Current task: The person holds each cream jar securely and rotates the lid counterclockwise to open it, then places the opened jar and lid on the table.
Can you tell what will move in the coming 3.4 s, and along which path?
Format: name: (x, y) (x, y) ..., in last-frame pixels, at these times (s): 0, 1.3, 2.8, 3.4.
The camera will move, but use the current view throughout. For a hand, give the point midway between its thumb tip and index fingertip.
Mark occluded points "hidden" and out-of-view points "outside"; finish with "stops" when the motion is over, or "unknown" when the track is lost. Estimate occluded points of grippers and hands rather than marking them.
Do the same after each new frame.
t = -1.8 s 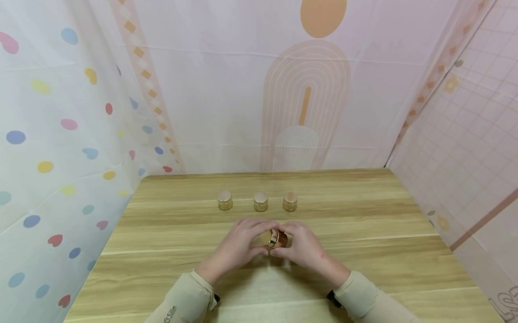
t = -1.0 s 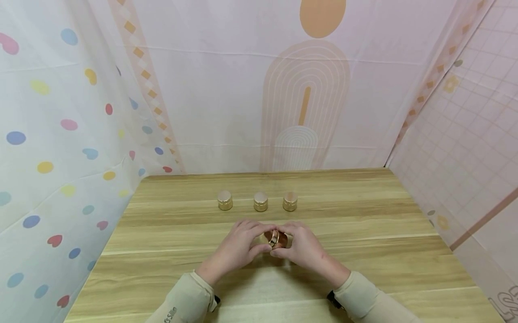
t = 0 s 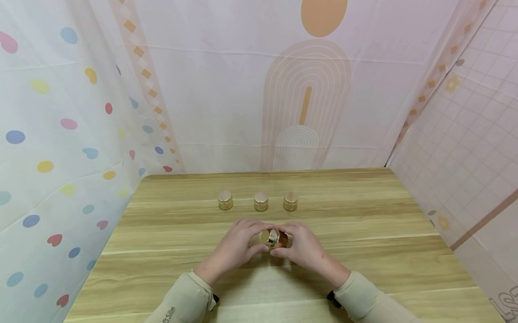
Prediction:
gold cream jar: (281, 240) (283, 237) (311, 228) (317, 220)
gold lid with white lining: (268, 238) (265, 235) (283, 229) (301, 217)
left hand: (259, 236) (257, 234) (271, 232) (289, 225)
right hand: (261, 238) (267, 238) (295, 229) (300, 223)

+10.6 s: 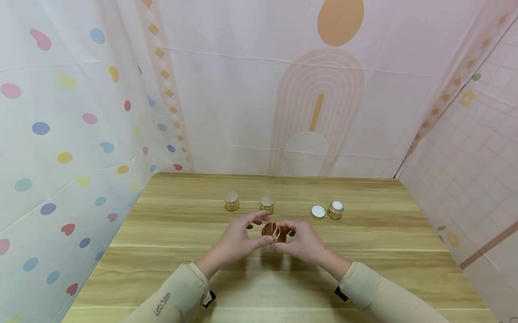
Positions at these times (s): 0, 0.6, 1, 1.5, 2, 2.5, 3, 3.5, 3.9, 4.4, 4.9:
left hand: (261, 224) (260, 227) (260, 231) (262, 234) (260, 232) (261, 234) (258, 232) stops

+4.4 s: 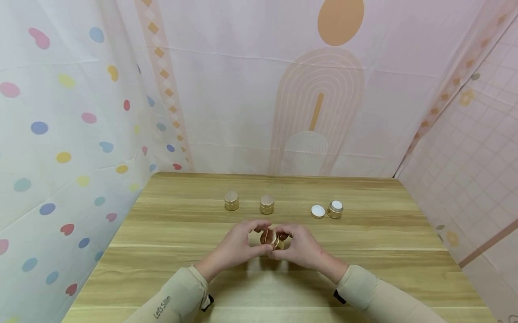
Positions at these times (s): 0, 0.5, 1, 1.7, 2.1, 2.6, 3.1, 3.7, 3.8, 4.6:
left hand: (260, 234) (257, 234) (260, 235) (257, 237) (260, 244) (258, 236) (260, 240) (259, 245) (259, 247) (255, 244)

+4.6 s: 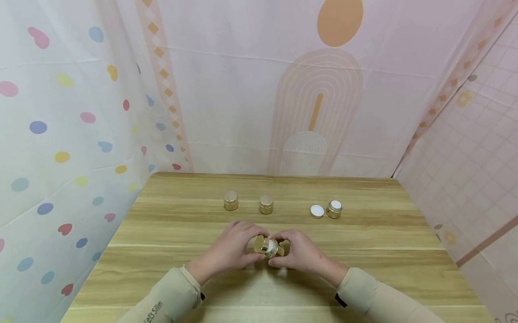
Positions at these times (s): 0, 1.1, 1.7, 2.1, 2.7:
gold cream jar: (274, 249) (273, 247) (279, 243) (289, 238) (294, 231)
gold lid with white lining: (261, 244) (256, 242) (255, 240) (262, 237) (275, 229)
left hand: (254, 244) (249, 242) (247, 242) (255, 237) (267, 230)
right hand: (257, 252) (258, 251) (263, 247) (273, 241) (279, 233)

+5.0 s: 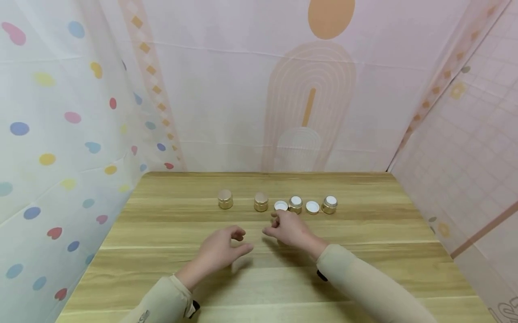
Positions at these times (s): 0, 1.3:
left hand: (238, 238) (228, 230)
right hand: (256, 220) (249, 204)

